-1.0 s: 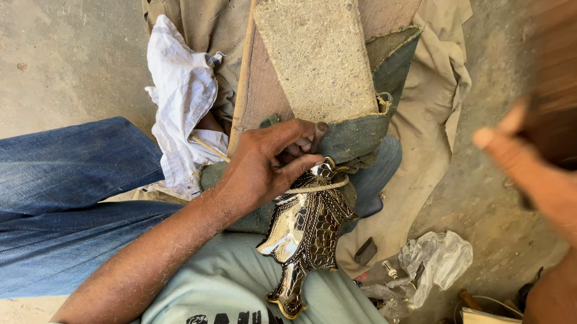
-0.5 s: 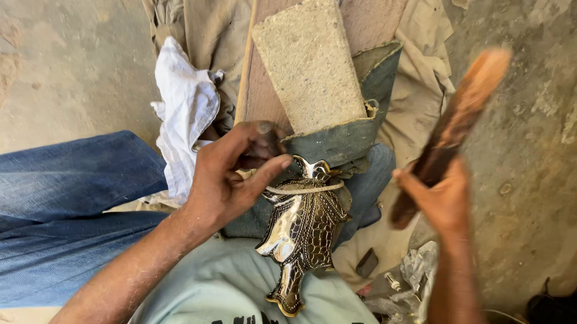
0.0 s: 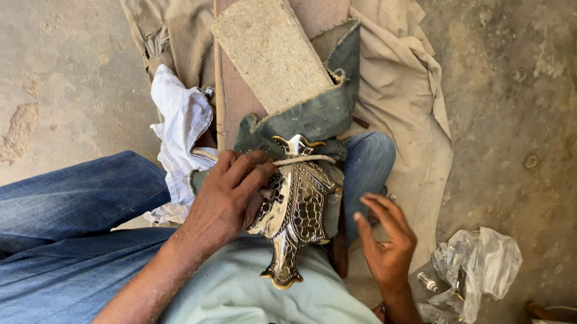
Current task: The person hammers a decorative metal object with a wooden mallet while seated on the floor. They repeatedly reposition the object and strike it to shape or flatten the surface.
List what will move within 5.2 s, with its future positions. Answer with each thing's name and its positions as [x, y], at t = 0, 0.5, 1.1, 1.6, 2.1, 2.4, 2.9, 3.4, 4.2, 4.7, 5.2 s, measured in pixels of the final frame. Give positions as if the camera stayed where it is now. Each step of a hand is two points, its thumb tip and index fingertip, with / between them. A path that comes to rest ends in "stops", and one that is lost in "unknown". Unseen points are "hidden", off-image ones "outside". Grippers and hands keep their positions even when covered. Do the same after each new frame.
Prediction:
wooden mallet stick: [339, 252] [339, 252] hidden hidden [360, 230] [373, 221] [489, 136] [427, 174] [489, 169] [423, 179] [444, 181]
ornate black and gold metal vase: [294, 205] [296, 190] [298, 200] [299, 206] [302, 206] [315, 204] [320, 200] [320, 202] [320, 204] stops
small metal punch: hidden hidden hidden hidden [315, 113] [331, 125] [339, 125] [340, 130] [343, 138] [345, 141] [348, 143]
beige rope loop: [299, 159] [301, 150] [285, 187] [291, 190] [306, 183] stops
left hand: [260, 192]/[272, 164] [268, 179]/[279, 151] [213, 205]/[225, 174] [232, 173]/[253, 143] [312, 146]/[308, 129] [323, 145]/[332, 119] [328, 147]/[340, 116] [329, 149]/[345, 120] [329, 152]/[351, 127] [331, 154]/[353, 131] [332, 155]/[352, 135]
right hand: [358, 217]/[364, 198] [331, 149]/[329, 137] [357, 182]/[354, 161] [351, 157]/[350, 144] [348, 173]/[353, 150] [360, 222]/[366, 206] [435, 210]/[466, 181] [449, 214]/[473, 190] [437, 217]/[467, 193] [433, 215]/[458, 193] [439, 218]/[468, 202]

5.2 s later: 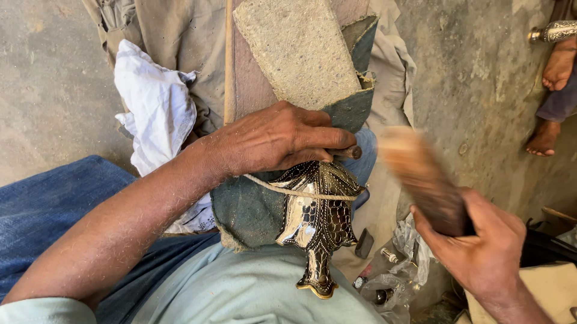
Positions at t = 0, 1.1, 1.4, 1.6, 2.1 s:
wooden mallet stick: [424, 182] [427, 181] [520, 195] [479, 101] [452, 104]
small metal punch: [348, 152] [341, 149] [318, 119] [319, 117] [311, 113]
left hand: [331, 165]/[353, 143] [333, 158]/[345, 137] [316, 147]/[305, 130] [317, 146]/[313, 123] [315, 145]/[308, 126]
right hand: [423, 217]/[447, 200] [421, 217]/[444, 202] [460, 204]/[486, 168] [471, 174]/[494, 128] [484, 170]/[488, 111]

